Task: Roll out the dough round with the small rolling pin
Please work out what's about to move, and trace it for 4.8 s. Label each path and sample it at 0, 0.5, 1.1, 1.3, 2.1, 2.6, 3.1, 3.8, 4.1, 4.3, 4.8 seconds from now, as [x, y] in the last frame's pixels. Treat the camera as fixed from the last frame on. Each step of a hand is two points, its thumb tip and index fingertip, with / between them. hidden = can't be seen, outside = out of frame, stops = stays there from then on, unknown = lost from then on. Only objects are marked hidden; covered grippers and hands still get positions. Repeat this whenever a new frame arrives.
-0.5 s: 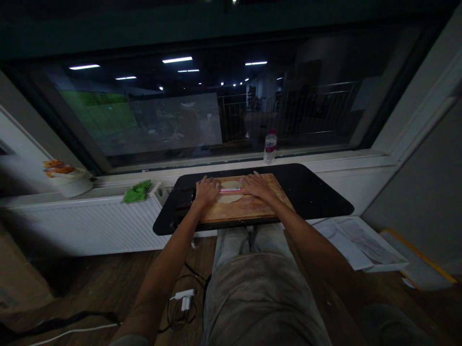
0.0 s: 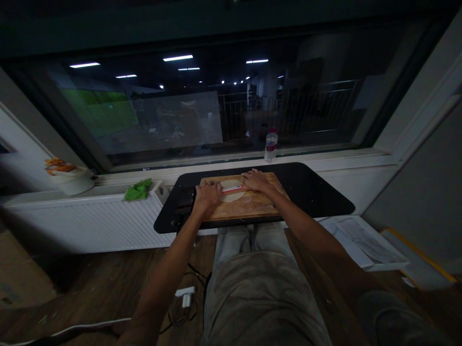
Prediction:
small wooden rolling pin with red and white label: [232, 190] [235, 194] [236, 195] [235, 193] [236, 175] stops
left hand: [219, 188]/[219, 186] [223, 194]/[223, 192] [224, 195]/[224, 193] [222, 190]/[222, 190] [244, 195]/[233, 186] [242, 192]/[238, 183] [242, 187]/[241, 182] stops

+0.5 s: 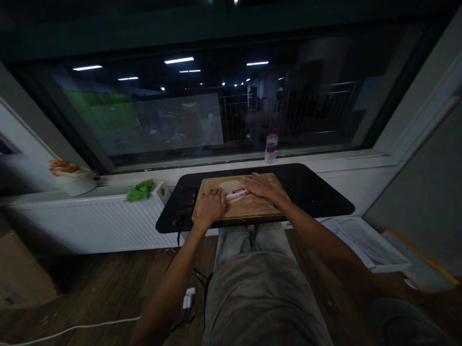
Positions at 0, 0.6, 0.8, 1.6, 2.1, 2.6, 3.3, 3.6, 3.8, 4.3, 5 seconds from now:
small wooden rolling pin with red and white label: [235, 194] [237, 195] [235, 193] [237, 176] stops
left hand: [224, 194]/[224, 193] [225, 196]/[225, 193] [223, 191]/[223, 190] [245, 195]/[234, 186] [242, 192]/[239, 184] [242, 188]/[242, 182] stops

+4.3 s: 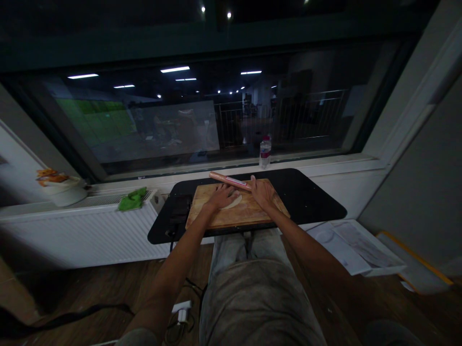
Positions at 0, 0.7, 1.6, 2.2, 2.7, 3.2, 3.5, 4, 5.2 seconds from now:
small wooden rolling pin with red and white label: [234, 183] [234, 183] [234, 183] [234, 182] [234, 182] [233, 184] [232, 184] [233, 184] [233, 193]
left hand: [238, 194]/[238, 186] [237, 194]/[238, 189] [238, 195]/[240, 190] [238, 195]/[240, 191] [233, 199]/[237, 194] [232, 207]/[228, 197] [234, 206]/[234, 195] [238, 204]/[234, 195] [219, 191]/[221, 190]

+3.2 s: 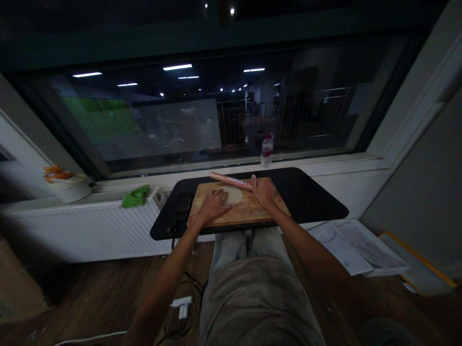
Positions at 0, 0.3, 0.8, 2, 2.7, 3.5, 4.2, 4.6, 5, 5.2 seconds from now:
small wooden rolling pin with red and white label: [235, 183] [234, 182] [234, 183] [235, 191] [237, 198] [237, 206] [237, 201] [236, 195] stops
left hand: [234, 205]/[229, 196] [235, 204]/[235, 193] [239, 202]/[236, 193] [220, 189]/[222, 188] [221, 196]/[222, 197] [219, 210]/[222, 204] [223, 198]/[224, 195] [222, 191]/[225, 187] [221, 192]/[222, 192] [221, 196]/[222, 192]

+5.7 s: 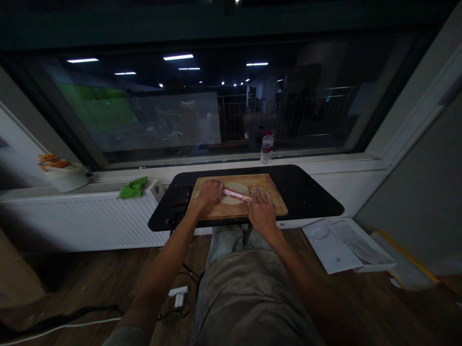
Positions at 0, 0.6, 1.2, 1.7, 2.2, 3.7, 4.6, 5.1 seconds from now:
left hand: [219, 190]/[221, 187] [221, 187]/[223, 185] [221, 186]/[222, 185] [223, 187]/[222, 187] [224, 187]/[222, 189] [221, 206]/[226, 198] [219, 187]/[221, 181] unknown
right hand: [250, 200]/[251, 188] [250, 185]/[251, 185] unknown

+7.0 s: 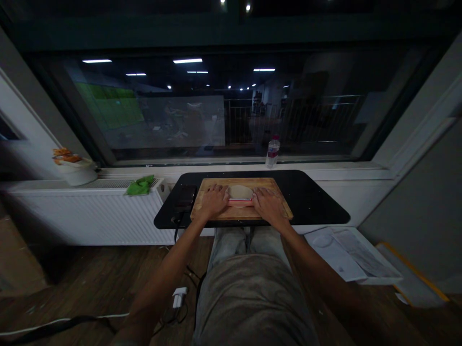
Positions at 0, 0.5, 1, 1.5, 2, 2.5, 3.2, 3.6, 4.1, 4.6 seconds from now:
small wooden rolling pin with red and white label: [241, 202] [239, 196] [243, 197] [241, 198] [238, 183] [244, 177] [249, 171] [256, 168] [242, 181] [240, 192]
flat pale dough round: [240, 193] [240, 193] [240, 193] [240, 193] [240, 193] [241, 196] [236, 184] [243, 195] [241, 197] [239, 200]
right hand: [254, 195]/[252, 190] [248, 183]/[247, 183] [249, 185]/[246, 180] [251, 190]/[249, 184] [252, 188]/[250, 185] [256, 183]/[255, 181] [260, 180]/[259, 180] [264, 180]/[264, 179] [254, 186]/[251, 182] [253, 188]/[248, 189]

